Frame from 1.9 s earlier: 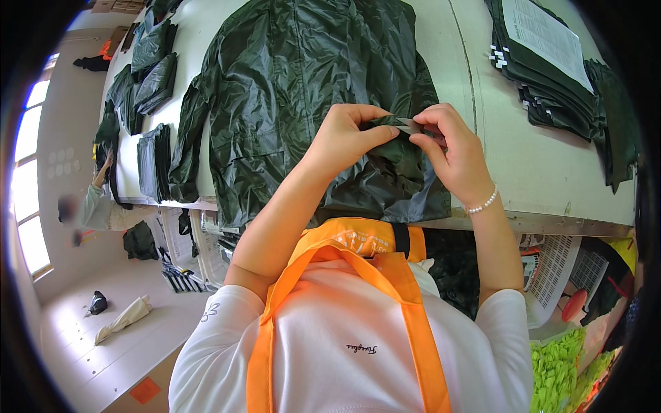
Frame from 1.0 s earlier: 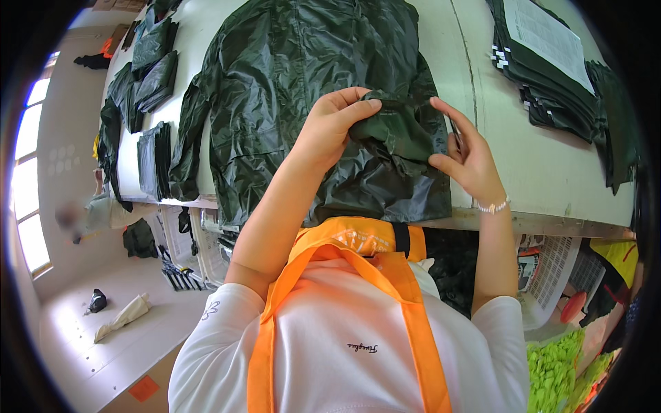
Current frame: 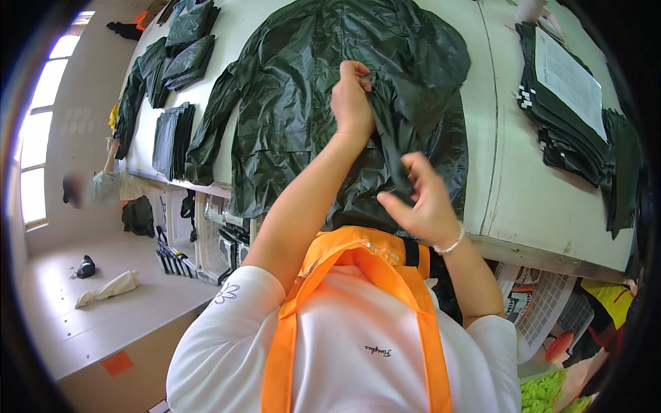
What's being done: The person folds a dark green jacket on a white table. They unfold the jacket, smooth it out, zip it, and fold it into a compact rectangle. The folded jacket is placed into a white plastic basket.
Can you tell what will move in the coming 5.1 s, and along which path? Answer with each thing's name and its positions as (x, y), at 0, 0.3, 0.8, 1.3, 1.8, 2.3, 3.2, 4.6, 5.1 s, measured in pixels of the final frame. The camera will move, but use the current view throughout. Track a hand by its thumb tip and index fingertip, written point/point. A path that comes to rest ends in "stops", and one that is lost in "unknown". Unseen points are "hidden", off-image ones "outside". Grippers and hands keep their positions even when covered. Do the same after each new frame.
dark green rain jacket: (336, 114) (348, 110) (351, 111) (355, 114) (355, 114) (363, 110) (260, 146) (288, 130) (303, 125)
small thread snips: (508, 183) (517, 190) (493, 198) (478, 197) (475, 197) (555, 197) (567, 219) stops
left hand: (375, 91)/(366, 78) (378, 129)/(374, 126) (405, 143)/(389, 142) (430, 177)/(423, 170) (432, 184)/(426, 182) (417, 246)/(425, 221) (218, 147)/(232, 112) (203, 241)/(195, 227) (191, 150)/(183, 147)
right hand: (399, 178)/(411, 172) (492, 166)/(504, 173) (477, 184)/(490, 182) (465, 200)/(474, 188) (459, 199)/(477, 196) (553, 194)/(556, 199) (403, 113)/(401, 103) (232, 48)/(226, 32) (376, 87)/(384, 64)

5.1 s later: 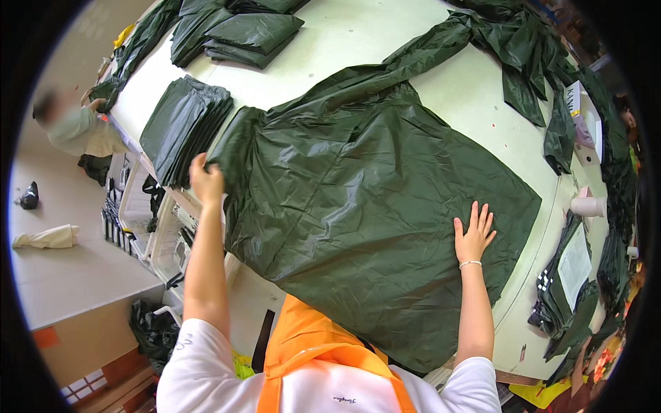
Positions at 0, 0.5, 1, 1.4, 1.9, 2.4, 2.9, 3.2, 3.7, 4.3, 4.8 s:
dark green rain jacket: (367, 212) (395, 213) (387, 199) (368, 199) (370, 193) (362, 199) (367, 203) (376, 209) (380, 198) (380, 182) (377, 191)
left hand: (212, 165)/(203, 153) (379, 86)/(362, 69) (351, 44)/(337, 38) (258, 184)/(247, 156) (295, 112)/(286, 87) (220, 184)/(214, 179) (200, 200)/(211, 207) (233, 255)/(237, 255) (191, 115)/(216, 130) (237, 167)/(235, 166) (249, 182)/(238, 178)
right hand: (458, 220)/(476, 203) (547, 194)/(534, 209) (545, 210)/(545, 226) (445, 285)/(470, 275) (474, 199)/(496, 188) (474, 326)/(486, 327) (472, 338)/(481, 337) (427, 357)/(442, 340) (530, 305)/(533, 299) (511, 300)/(508, 298) (325, 270)/(325, 265)

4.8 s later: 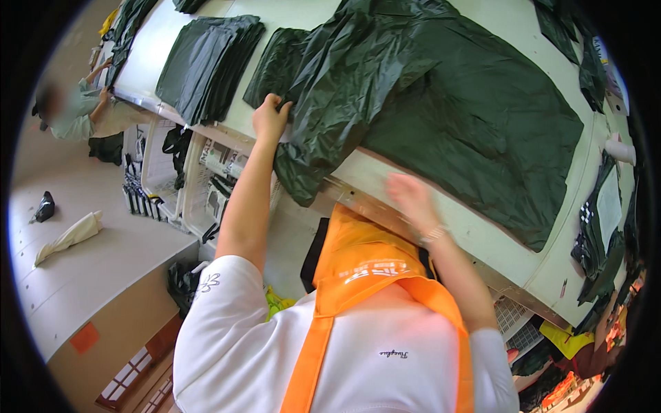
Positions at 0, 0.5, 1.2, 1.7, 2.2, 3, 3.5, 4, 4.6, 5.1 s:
dark green rain jacket: (423, 108) (426, 101) (456, 116) (440, 105) (439, 117) (423, 138) (399, 149) (407, 145) (444, 162) (431, 163)
left hand: (290, 103)/(276, 101) (290, 103)/(277, 103) (424, 112)/(428, 84) (385, 106)/(388, 71) outside (320, 132)/(316, 104) (346, 170)/(338, 148) (351, 135)/(336, 107) (303, 67)/(312, 66) (405, 150)/(396, 100)
right hand: (392, 184)/(389, 181) (519, 199)/(521, 191) (555, 225)/(550, 231) (526, 183)/(537, 169) (547, 106)/(547, 77) (505, 230)/(514, 213) outside unknown

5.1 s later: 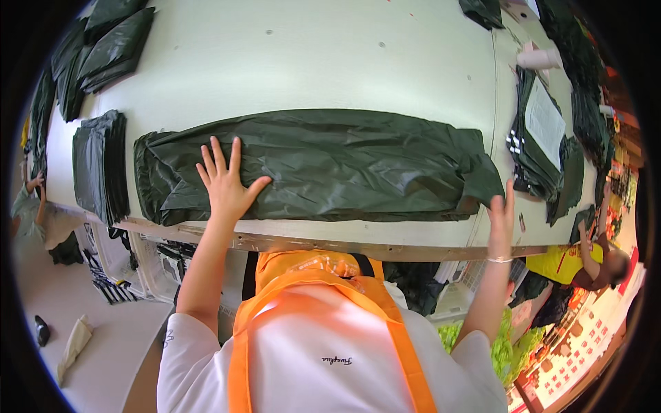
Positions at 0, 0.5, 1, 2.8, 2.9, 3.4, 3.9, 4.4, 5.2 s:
dark green rain jacket: (315, 167) (324, 161) (305, 160) (244, 165) (231, 164) (224, 171) (230, 177) (215, 163) (212, 171)
folded dark green rain trousers: (116, 46) (116, 46) (116, 46) (116, 46) (116, 46) (116, 46) (126, 53) (280, 168) (256, 175)
right hand: (498, 192)/(506, 178) (466, 165)/(468, 173) (454, 173)/(475, 169) (309, 198)/(315, 159) (308, 201)/(314, 159) (168, 39)/(167, 50) (165, 60)/(165, 58) (373, 205)/(370, 193) (303, 181)/(288, 149)

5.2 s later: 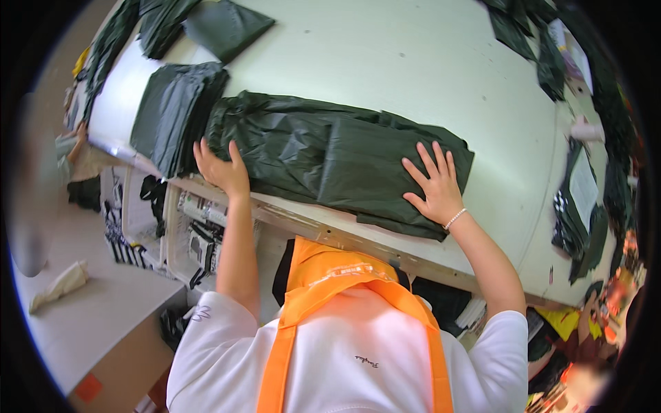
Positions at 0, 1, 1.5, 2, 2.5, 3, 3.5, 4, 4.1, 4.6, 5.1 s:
dark green rain jacket: (325, 160) (390, 164) (396, 195) (392, 205) (383, 194) (385, 199) (351, 131) (336, 128) (333, 126) (432, 189) (419, 256)
dark green storage pouch: (176, 114) (176, 114) (176, 114) (176, 114) (176, 114) (176, 114) (176, 114) (176, 114) (172, 120) (313, 134) (360, 146)
left hand: (232, 143)/(203, 141) (410, 222)/(420, 213) (384, 238)/(385, 203) (385, 245)/(381, 205) (355, 222)/(343, 215) (359, 237)/(342, 217) (335, 180)/(330, 176) (198, 133)/(181, 124) (194, 141)/(177, 129) (342, 195)/(346, 179) (353, 173)/(350, 170)
right hand: (408, 193)/(406, 161) (485, 145)/(470, 130) (434, 224)/(447, 212) (433, 194)/(426, 197) (417, 204)/(432, 198) (400, 234)/(444, 205) (314, 166)/(355, 138) (334, 169)/(349, 129) (331, 167)/(343, 127) (418, 215)/(431, 201) (396, 285)/(422, 263)

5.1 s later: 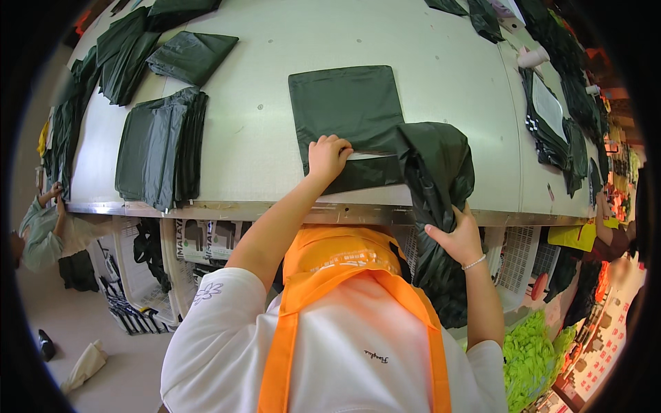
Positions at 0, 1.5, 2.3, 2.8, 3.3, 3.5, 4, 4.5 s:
dark green rain jacket: (439, 196) (388, 188) (385, 167) (338, 148) (351, 129) (355, 131) (370, 118) (382, 121)
dark green storage pouch: (349, 126) (342, 114) (397, 102) (345, 95) (351, 85) (355, 87) (364, 87) (370, 91)
left hand: (350, 152)/(347, 150) (393, 148)/(381, 126) (330, 150)/(334, 118) (341, 164)/(343, 157) (338, 160)/(340, 149) (353, 184)/(351, 170) (366, 135)/(411, 130) (384, 163)/(410, 135)
right hand: (430, 229)/(443, 204) (367, 185)/(383, 177) (401, 127)/(414, 112) (344, 133)/(358, 118) (372, 185)/(370, 179) (373, 161)/(369, 151) (380, 150)/(374, 142) (387, 155)/(380, 155)

